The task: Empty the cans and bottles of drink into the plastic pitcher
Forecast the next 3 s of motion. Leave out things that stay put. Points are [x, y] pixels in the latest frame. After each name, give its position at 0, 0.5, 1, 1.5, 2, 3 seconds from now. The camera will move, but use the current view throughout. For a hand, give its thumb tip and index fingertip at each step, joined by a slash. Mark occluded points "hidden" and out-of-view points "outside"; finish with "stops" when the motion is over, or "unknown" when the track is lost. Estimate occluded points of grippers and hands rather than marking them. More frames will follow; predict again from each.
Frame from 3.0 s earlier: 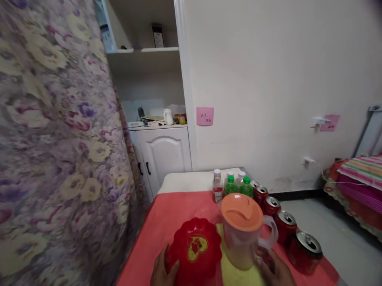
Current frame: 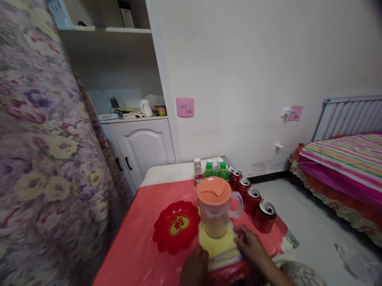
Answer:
left hand: [201, 263]/[208, 263] [199, 263]/[206, 259] [220, 254]/[222, 254] stops
right hand: [237, 240]/[234, 234] [238, 242]/[234, 236] [236, 238]/[234, 234] [239, 227]/[239, 219] [232, 202]/[230, 203] [236, 199]/[233, 196]

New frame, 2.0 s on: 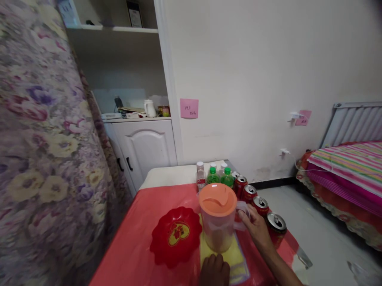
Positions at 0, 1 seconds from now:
clear plastic pitcher with orange lid: [218, 217] [220, 208]
right hand: [238, 212]/[235, 212] [242, 209]/[239, 205]

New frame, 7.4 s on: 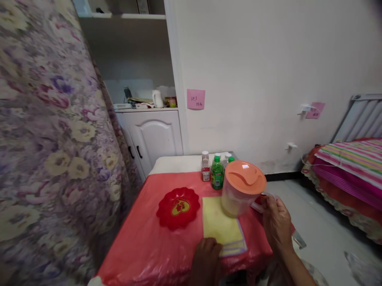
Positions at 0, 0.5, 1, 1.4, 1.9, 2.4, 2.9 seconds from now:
clear plastic pitcher with orange lid: [242, 188] [242, 189] [226, 196] [221, 198] stops
red scalloped plastic dish: [178, 207] [178, 207] [178, 207] [178, 207] [177, 208] [183, 212] [183, 215]
left hand: [218, 260]/[224, 251] [223, 253]/[228, 252] [225, 260]/[229, 254] [220, 263]/[226, 257] [175, 237]/[179, 226] [185, 238]/[188, 231] [188, 243]/[192, 233]
right hand: [269, 196]/[264, 196] [269, 197]/[266, 202] [251, 199]/[248, 204] [243, 197]/[241, 202] [240, 201]/[240, 195] stops

